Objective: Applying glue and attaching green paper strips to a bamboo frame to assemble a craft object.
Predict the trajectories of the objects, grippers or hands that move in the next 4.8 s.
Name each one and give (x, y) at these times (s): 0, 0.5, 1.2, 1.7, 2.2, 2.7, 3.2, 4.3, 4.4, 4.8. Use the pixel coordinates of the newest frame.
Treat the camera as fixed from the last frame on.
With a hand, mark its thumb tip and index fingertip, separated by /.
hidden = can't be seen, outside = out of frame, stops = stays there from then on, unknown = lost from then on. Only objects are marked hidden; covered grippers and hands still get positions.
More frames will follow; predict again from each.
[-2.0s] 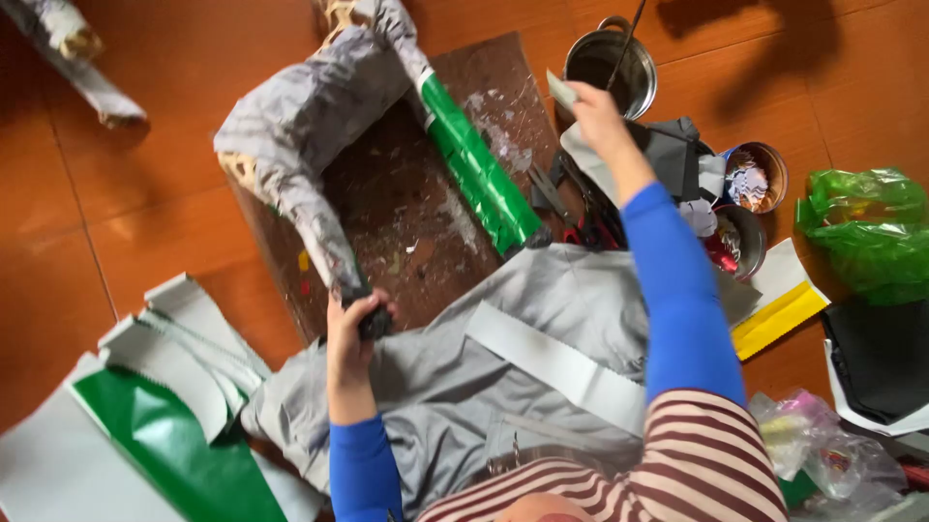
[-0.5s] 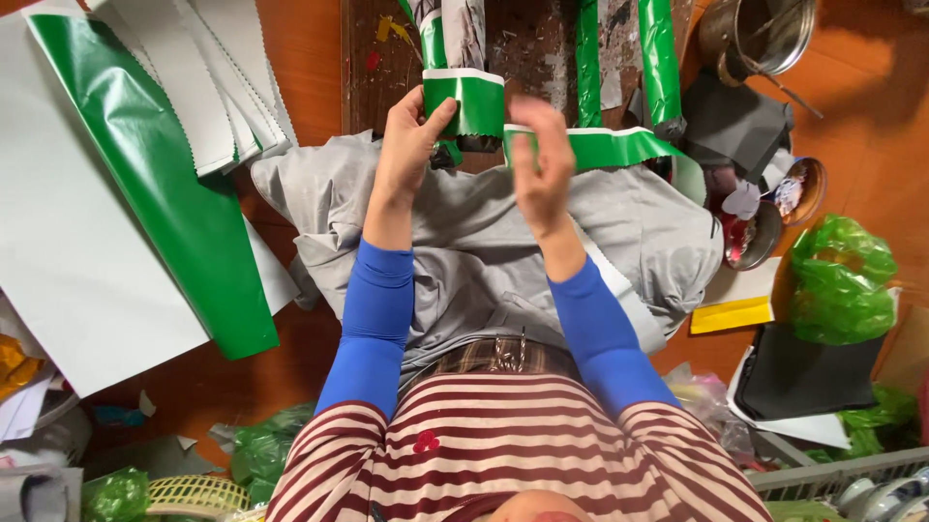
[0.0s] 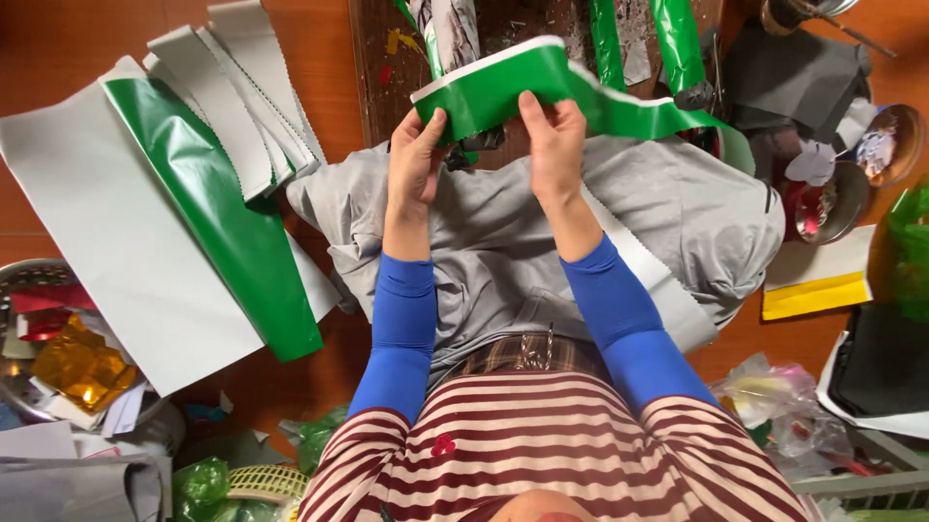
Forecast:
paper-covered bamboo animal frame: (450, 29) (450, 29) (450, 29) (455, 52) (459, 39) (449, 37) (427, 38) (442, 14) (442, 8) (444, 7)
green paper strip with white back: (530, 80) (540, 72) (545, 89) (566, 98) (595, 121) (396, 104) (532, 20) (505, 54) (501, 37) (371, 56)
left hand: (441, 113)/(446, 100) (443, 119)/(428, 94) (492, 132)/(470, 90) (483, 127)/(465, 89) (457, 120)/(461, 92) (375, 94)/(298, 83) (543, 78)/outside (492, 123)/(434, 69) (491, 116)/(433, 62) (340, 34)/(263, 25)
right hand: (525, 95)/(520, 92) (514, 94)/(520, 87) (523, 111)/(534, 99) (470, 116)/(506, 61) (457, 84)/(451, 75) (452, 92)/(454, 76) (476, 94)/(488, 93) (450, 64)/(447, 81) (453, 52)/(432, 80) (466, 44)/(440, 47)

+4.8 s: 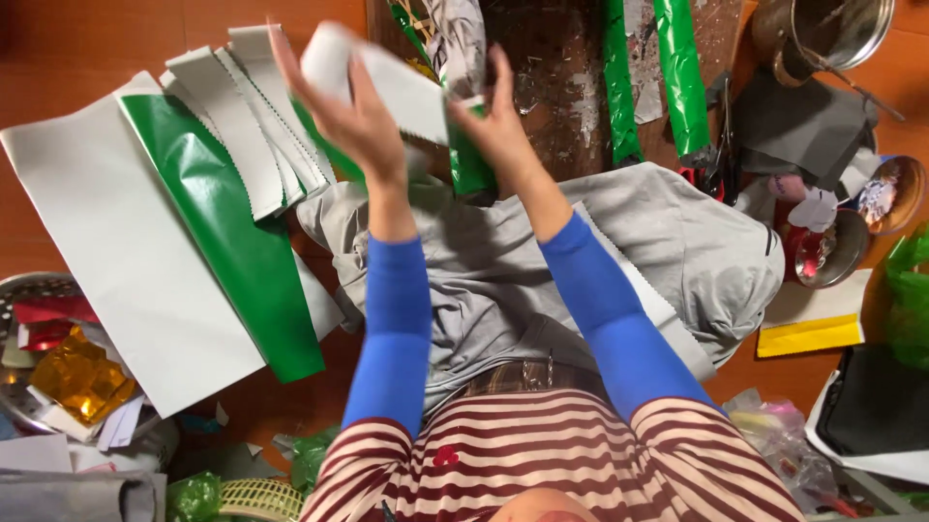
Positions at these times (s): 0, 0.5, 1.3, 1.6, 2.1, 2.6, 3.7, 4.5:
paper-covered bamboo animal frame: (459, 43) (451, 65) (451, 47) (442, 41) (444, 50) (424, 11) outside outside
green paper strip with white back: (385, 84) (484, 39) (544, 97) (468, 133) (448, 128) (476, 64) (402, 77) (438, 97)
left hand: (357, 62)/(283, 50) (474, 106)/(415, 56) (496, 145)/(442, 95) (503, 156)/(439, 89) outside (453, 80)/(440, 61) (446, 86)/(429, 73) outside
right hand: (477, 79)/(450, 78) (506, 78)/(493, 70) (445, 104)/(454, 110) (446, 92)/(437, 98) (437, 86)/(465, 38) (489, 64)/(481, 68) (423, 30)/(397, 46) (432, 107)/(423, 120)

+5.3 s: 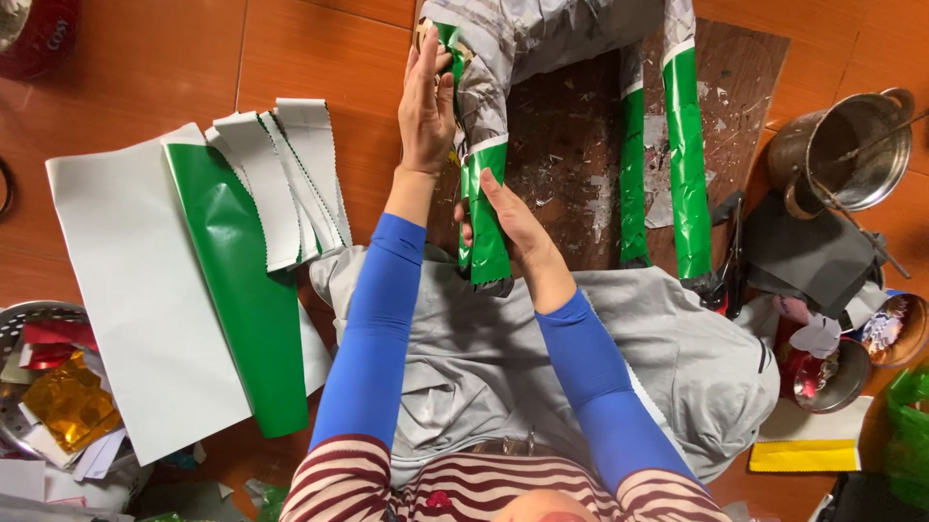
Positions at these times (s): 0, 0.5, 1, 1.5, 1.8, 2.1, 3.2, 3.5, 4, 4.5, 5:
paper-covered bamboo animal frame: (552, 32) (549, 29) (571, 37) (528, 282) (437, 278) (357, 212) (378, 238) (407, 288) (445, 330) stops
green paper strip with white back: (486, 162) (485, 165) (502, 155) (533, 297) (471, 312) (420, 253) (412, 232) (418, 275) (443, 297) stops
long serrated green paper strip with white back: (646, 399) (646, 399) (646, 399) (646, 399) (646, 399) (646, 399) (646, 399) (646, 399) (584, 363) (535, 378) (478, 400)
left hand: (447, 74)/(431, 36) (454, 41)/(449, 3) (435, 88)/(384, 45) (401, 257)/(346, 165) (376, 321)/(311, 243) (359, 278)/(314, 226) (348, 278)/(260, 228) (349, 292)/(283, 231) (350, 339)/(357, 335) (494, 389)/(496, 365) (348, 325)/(355, 312)
right hand: (488, 171)/(468, 191) (490, 173)/(468, 188) (489, 191)/(484, 158) (545, 298)/(476, 267) (455, 322)/(455, 240) (428, 260)/(423, 208) (415, 280)/(440, 199) (413, 290)/(445, 228) (573, 356)/(593, 310) (539, 336)/(541, 326) (539, 375)/(531, 357)

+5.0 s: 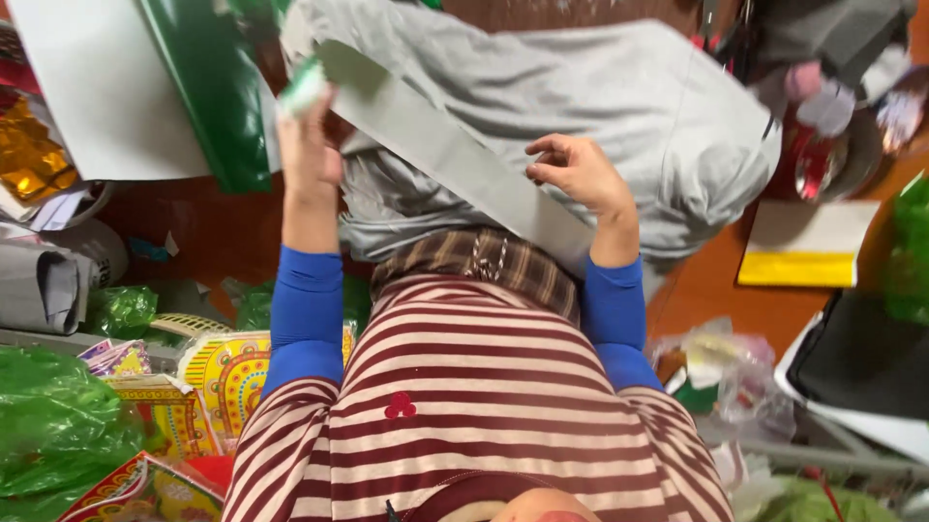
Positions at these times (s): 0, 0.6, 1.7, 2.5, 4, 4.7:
long serrated green paper strip with white back: (443, 152) (451, 128) (432, 170) (494, 213) outside outside
left hand: (310, 85)/(318, 70) (301, 88)/(282, 67) (532, 171)/(528, 152) (552, 117)/(550, 109) (571, 17)/outside (564, 23)/outside
right hand: (532, 170)/(527, 152) (534, 178)/(532, 179) (548, 154)/(543, 162) (491, 192)/(480, 192) (614, 4)/(597, 19) outside

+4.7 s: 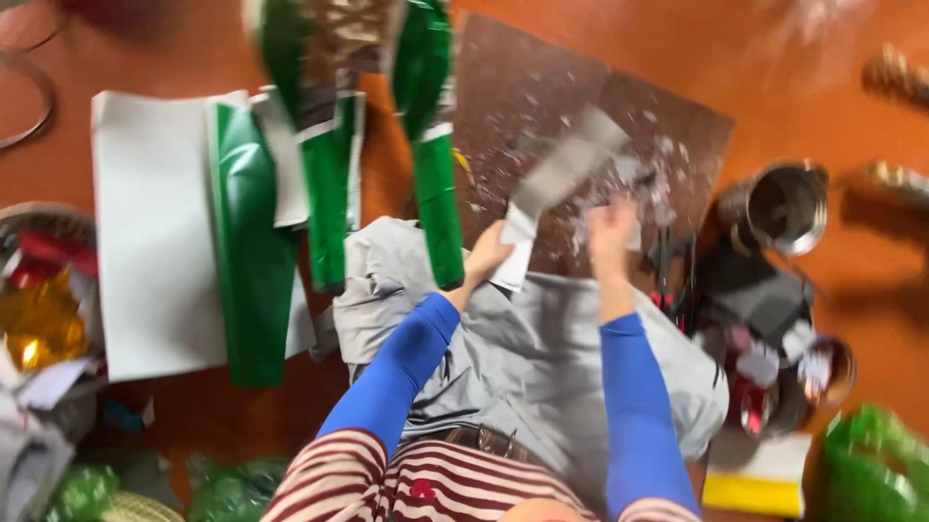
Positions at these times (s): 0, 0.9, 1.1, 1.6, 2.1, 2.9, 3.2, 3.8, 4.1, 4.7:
long serrated green paper strip with white back: (559, 174) (537, 178) (543, 175) (541, 175) (539, 167) (522, 191) (515, 220) (518, 220) (505, 221) (496, 231)
thin glue brush: (789, 200) (813, 232) (811, 226) (770, 234) (604, 142) (550, 257) (556, 258) (612, 210) (562, 176) (752, 200)
left hand: (514, 244)/(516, 223) (510, 235)/(509, 212) (508, 228)/(508, 213) (510, 223)/(508, 218) (512, 234)/(521, 225) (499, 223)/(508, 225) (503, 217)/(517, 219) (494, 271)/(506, 268) (490, 276)/(500, 279) (486, 285)/(499, 282)
right hand: (598, 207)/(607, 198) (814, 258)/(824, 243) (776, 255)/(787, 243) (732, 244)/(719, 239) (583, 195)/(578, 168) (542, 322)/(542, 304) (536, 332)/(537, 315) (565, 256)/(567, 233) (529, 216)/(524, 196) (725, 215)/(722, 209)

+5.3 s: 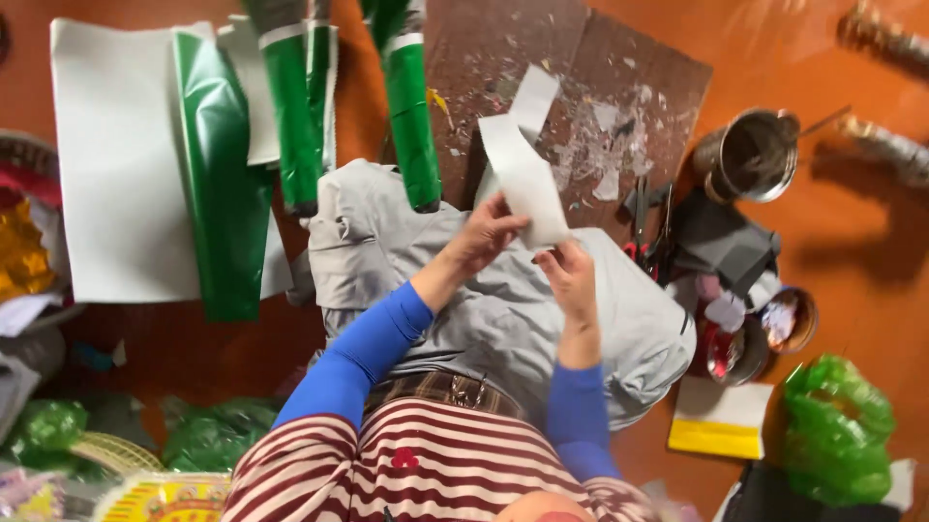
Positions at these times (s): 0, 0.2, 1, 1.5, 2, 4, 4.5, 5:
paper-covered bamboo animal frame: (341, 29) (341, 29) (341, 29) (341, 29) (341, 29) (341, 29) (341, 29) outside
long serrated green paper strip with white back: (523, 177) (531, 214) (380, 159) (351, 8) outside outside outside (337, 6)
left hand: (523, 218)/(529, 189) (509, 195)/(526, 160) (305, 208)/(312, 206) (186, 49)/(181, 38) (267, 9)/(252, 30) outside outside outside
right hand: (542, 248)/(535, 240) (549, 274)/(551, 261) (434, 111)/(418, 114) outside outside outside outside outside

